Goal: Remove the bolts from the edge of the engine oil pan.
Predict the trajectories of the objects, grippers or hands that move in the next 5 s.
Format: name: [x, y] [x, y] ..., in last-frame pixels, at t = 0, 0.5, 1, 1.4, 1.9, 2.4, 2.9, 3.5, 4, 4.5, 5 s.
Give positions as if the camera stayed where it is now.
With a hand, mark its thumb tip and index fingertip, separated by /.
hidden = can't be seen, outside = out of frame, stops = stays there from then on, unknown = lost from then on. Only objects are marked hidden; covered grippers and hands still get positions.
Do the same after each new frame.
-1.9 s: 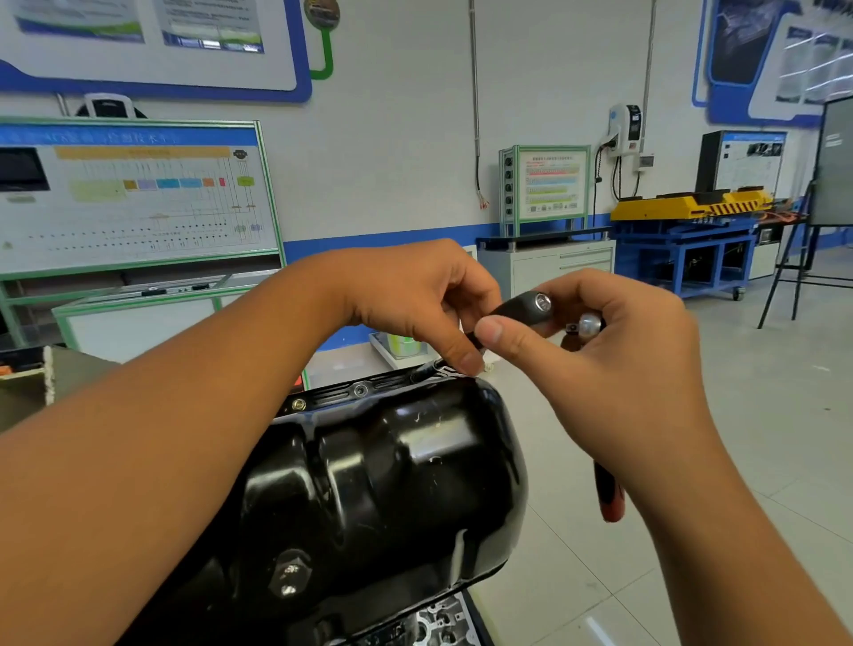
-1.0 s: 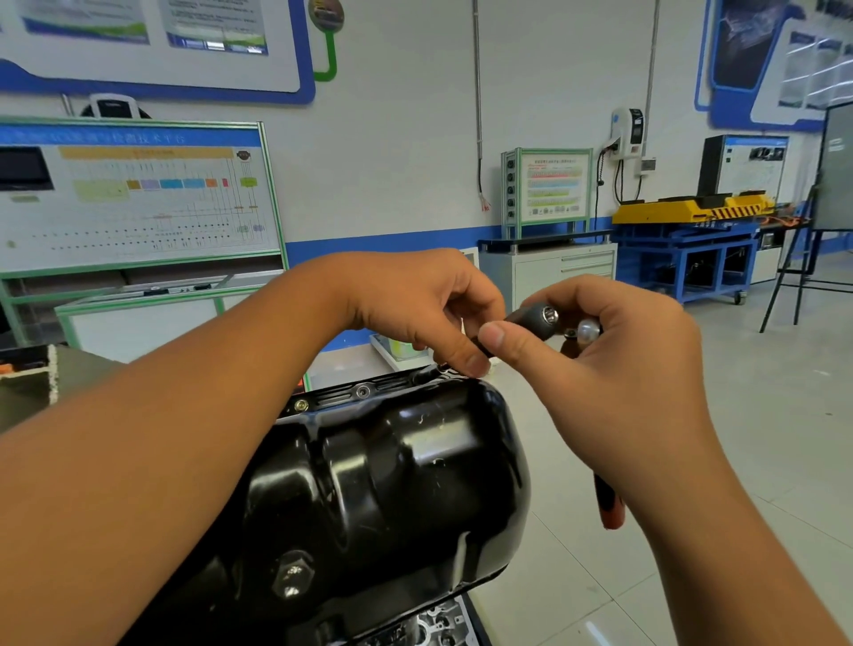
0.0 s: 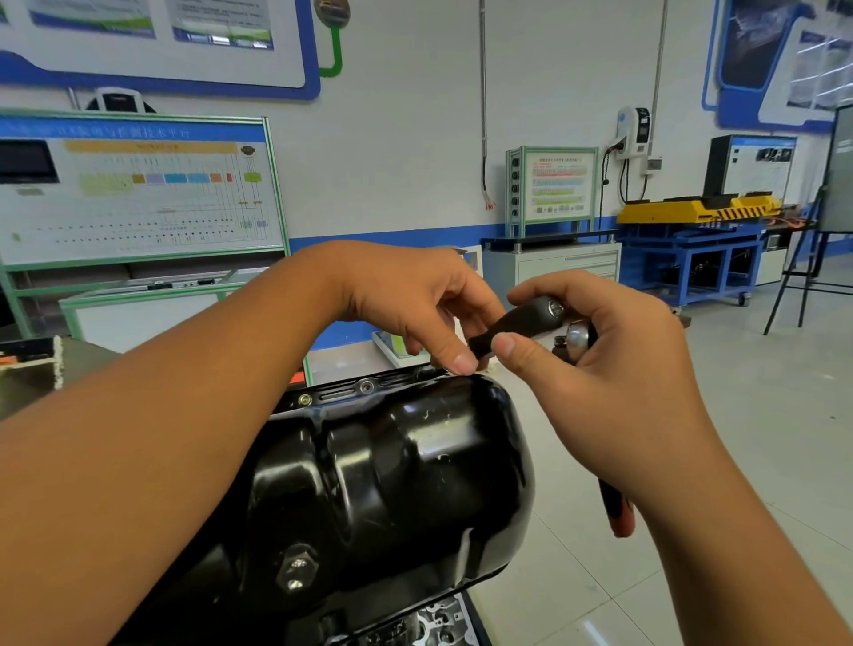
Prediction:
black-handled socket driver: [517, 324] [509, 353] [504, 348] [497, 346] [506, 356] [501, 355] [502, 356] [502, 357] [496, 364] [503, 365] [503, 360]
red-handled ratchet wrench: [614, 499] [613, 491] [627, 507] [606, 496] [611, 498] [616, 500] [621, 502] [630, 530] [641, 524] hidden hidden
left hand: [467, 370]/[502, 354] [416, 365]/[436, 361] [409, 371]/[440, 365] [407, 370]/[427, 369] [407, 370]/[431, 367] [409, 370]/[434, 369] [405, 369]/[430, 368] [405, 369]/[432, 367] [405, 364]/[432, 369] [409, 356]/[440, 366] [407, 353]/[439, 365]
right hand: [493, 341]/[504, 312] [515, 328]/[531, 314] [512, 327]/[528, 313] [509, 335]/[497, 298] [508, 310]/[512, 314] [504, 312]/[514, 287] [520, 350]/[503, 317] [498, 316]/[513, 281] [502, 346]/[496, 286] [493, 324]/[506, 286] [508, 369]/[474, 320]

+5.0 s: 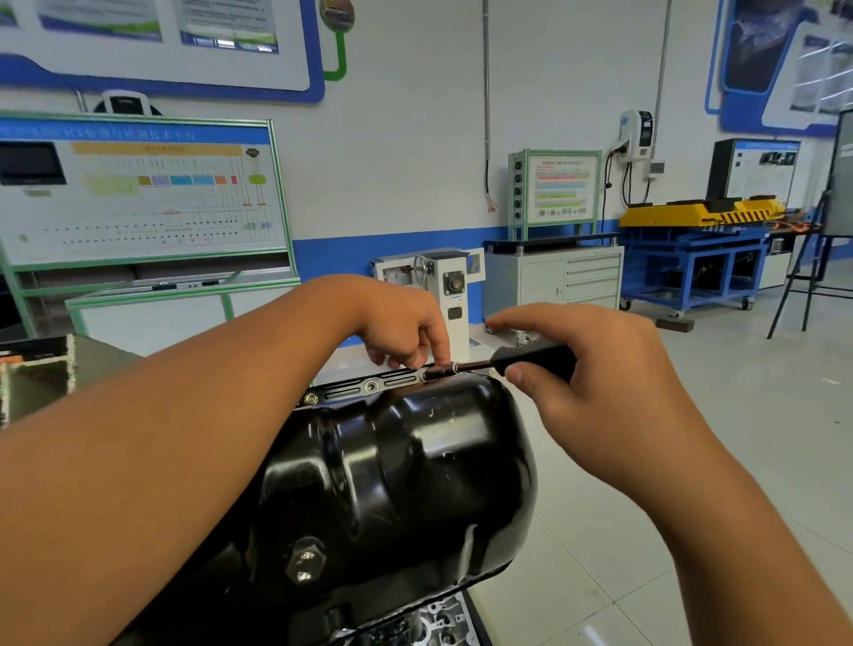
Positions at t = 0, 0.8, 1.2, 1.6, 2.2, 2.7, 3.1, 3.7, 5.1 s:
black-handled socket driver: [507, 360] [506, 365] [513, 364] [518, 362] [551, 352] [617, 306] [604, 322] [537, 358] [541, 346]
red-handled ratchet wrench: hidden [650, 534] [648, 519] [628, 490] [637, 465] [646, 429] [650, 438] [625, 492] [600, 461]
small metal bolt: [422, 376] [423, 377] [426, 376] [428, 375] [431, 373] [475, 267] hidden hidden hidden
left hand: [411, 354]/[442, 365] [410, 357]/[440, 370] [412, 365]/[438, 370] [410, 373]/[433, 373] [415, 381]/[435, 380] [474, 285]/[480, 280] [473, 326]/[467, 341] [473, 378]/[486, 383] [514, 372]/[520, 370]
right hand: [511, 369]/[479, 320] [506, 337]/[505, 319] [515, 336]/[519, 312] [519, 335]/[522, 330] [560, 325]/[564, 321] [647, 292]/[665, 290] [629, 301]/[646, 299] [581, 329]/[571, 325] [661, 409]/[629, 430]

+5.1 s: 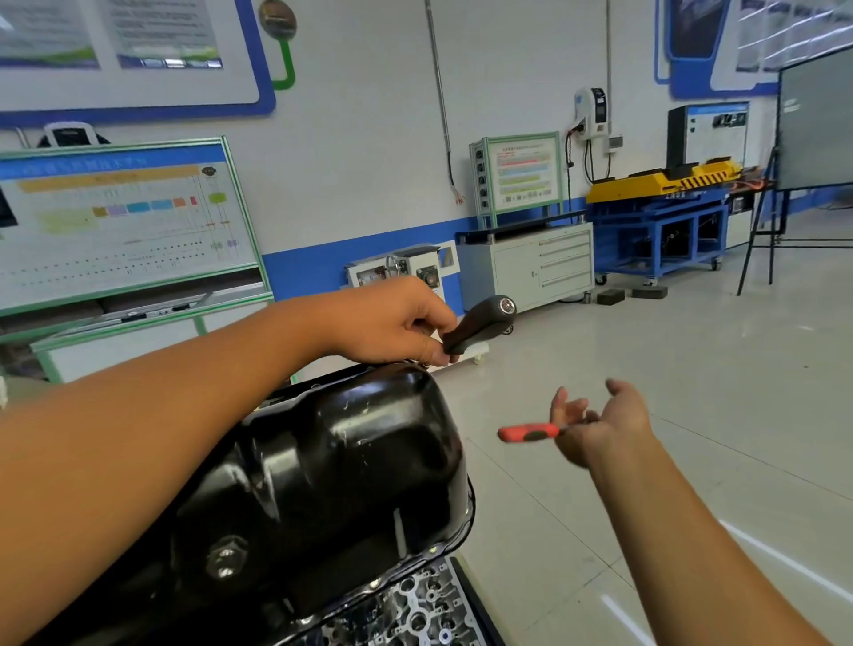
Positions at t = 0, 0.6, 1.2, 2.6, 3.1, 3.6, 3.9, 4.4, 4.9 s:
black-handled socket driver: [469, 330] [472, 331] [471, 335] [469, 347] [471, 339] [471, 339] [467, 346] stops
red-handled ratchet wrench: [549, 432] [500, 370] [573, 286] [524, 330] [531, 314] [524, 313] [524, 332] [529, 332] [516, 329]
left hand: [446, 358]/[453, 355] [458, 361]/[460, 364] [450, 365]/[445, 366] [453, 372]/[454, 371] [456, 366]/[453, 367] [455, 367]/[451, 369] [453, 372]/[456, 371] [453, 370]/[451, 371] [448, 376]/[458, 375]
right hand: [599, 375]/[574, 399] [520, 366]/[514, 360] [550, 295]/[563, 289] [534, 341]/[553, 296] [545, 328]/[552, 311] [526, 327]/[531, 332] [508, 346]/[528, 358] [520, 335]/[531, 350] [515, 347]/[533, 336]

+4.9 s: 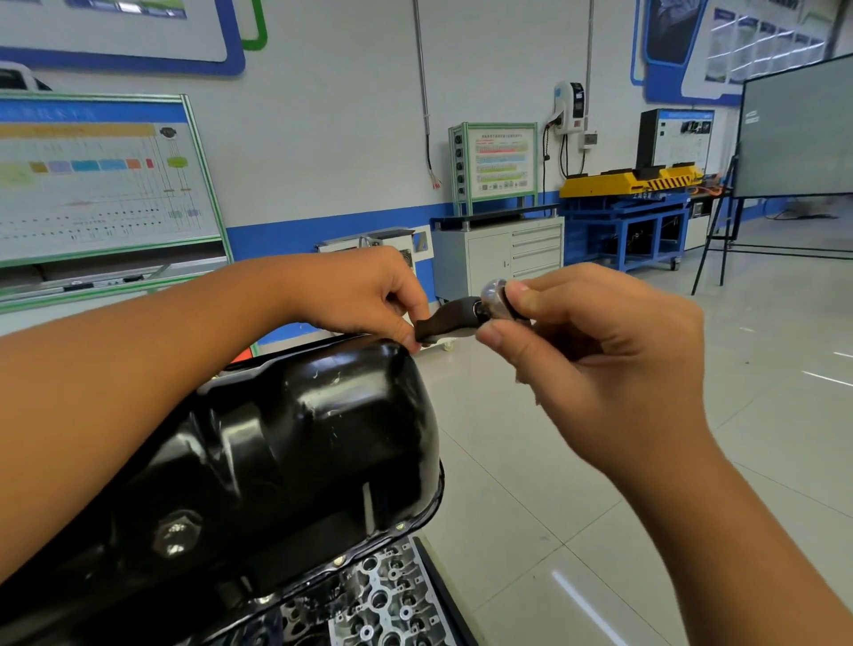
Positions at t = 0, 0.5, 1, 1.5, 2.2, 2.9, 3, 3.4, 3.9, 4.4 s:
black-handled socket driver: [441, 321] [443, 322] [444, 327] [446, 327] [447, 330] [444, 327] [439, 321] [422, 300] [427, 315] [427, 320]
red-handled ratchet wrench: [498, 301] [498, 303] [554, 390] [541, 408] [567, 392] [561, 365] [550, 357] [471, 259] [482, 271] [476, 284]
left hand: [424, 351]/[434, 350] [422, 350]/[428, 348] [425, 350]/[431, 349] [422, 353]/[429, 350] [423, 355]/[422, 349] [422, 351]/[417, 349] [421, 350]/[418, 347] [419, 331]/[420, 329] [421, 340]/[424, 333] [415, 342]/[411, 338]
right hand: [497, 318]/[515, 308] [500, 318]/[510, 314] [507, 322]/[511, 303] [510, 329]/[522, 324] [514, 306]/[541, 322] [502, 308]/[527, 311] [488, 292]/[501, 308] [428, 250]/[489, 274] [403, 256]/[495, 312] [407, 283]/[454, 294]

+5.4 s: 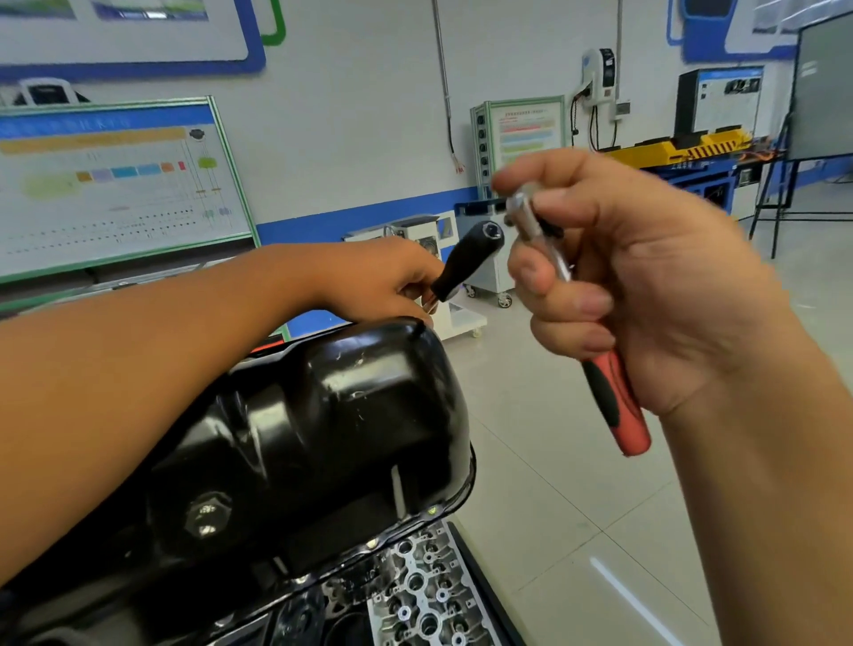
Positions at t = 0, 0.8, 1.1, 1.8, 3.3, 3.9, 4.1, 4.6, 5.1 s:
black-handled socket driver: [457, 269] [446, 280] [454, 283] [447, 300] [452, 308] [455, 308] [443, 307] [453, 300] [452, 296]
red-handled ratchet wrench: [589, 336] [501, 266] [520, 251] [499, 274] [498, 285] [490, 294] [482, 319] [500, 302] [487, 315]
left hand: [433, 322]/[449, 320] [423, 325]/[418, 342] [421, 310]/[401, 333] [391, 324]/[396, 342] [393, 325]/[404, 341] [394, 327]/[401, 341] [392, 325]/[399, 340] [410, 316]/[372, 315] [402, 332]/[394, 347]
right hand: [534, 219]/[504, 191] [453, 266]/[437, 233] [472, 231]/[471, 225] [458, 279]/[462, 273] [443, 263]/[466, 252] [444, 270]/[463, 270] [453, 314]/[424, 288] [467, 298]/[452, 273] [452, 302]/[431, 268]

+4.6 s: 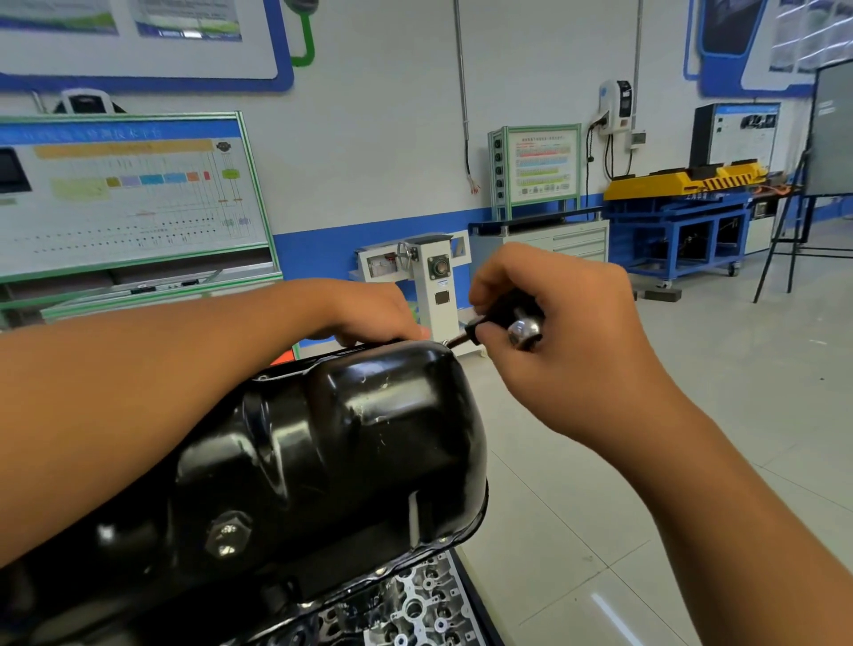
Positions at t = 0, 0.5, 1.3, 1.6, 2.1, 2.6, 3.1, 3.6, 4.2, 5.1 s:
black-handled socket driver: [478, 328] [477, 323] [491, 325] [492, 328] [493, 328] [499, 339] [487, 338] [477, 333] [496, 333] [478, 339]
red-handled ratchet wrench: [525, 333] [512, 345] [612, 390] [654, 432] [571, 325] [558, 327] [544, 329] [531, 331] hidden hidden
left hand: [428, 337]/[392, 335] [419, 354]/[411, 368] [443, 352]/[439, 352] [445, 355]/[443, 352] [438, 351]/[455, 357] [437, 350]/[451, 358] [428, 353]/[422, 353] [410, 351]/[418, 360] stops
right hand: [491, 326]/[479, 301] [476, 330]/[458, 295] [554, 202]/[552, 239] [501, 289]/[543, 303] [564, 331]/[523, 328] [501, 274]/[539, 304] [481, 291]/[509, 309] [483, 313]/[487, 309] [496, 277]/[522, 293] [476, 311]/[485, 293]

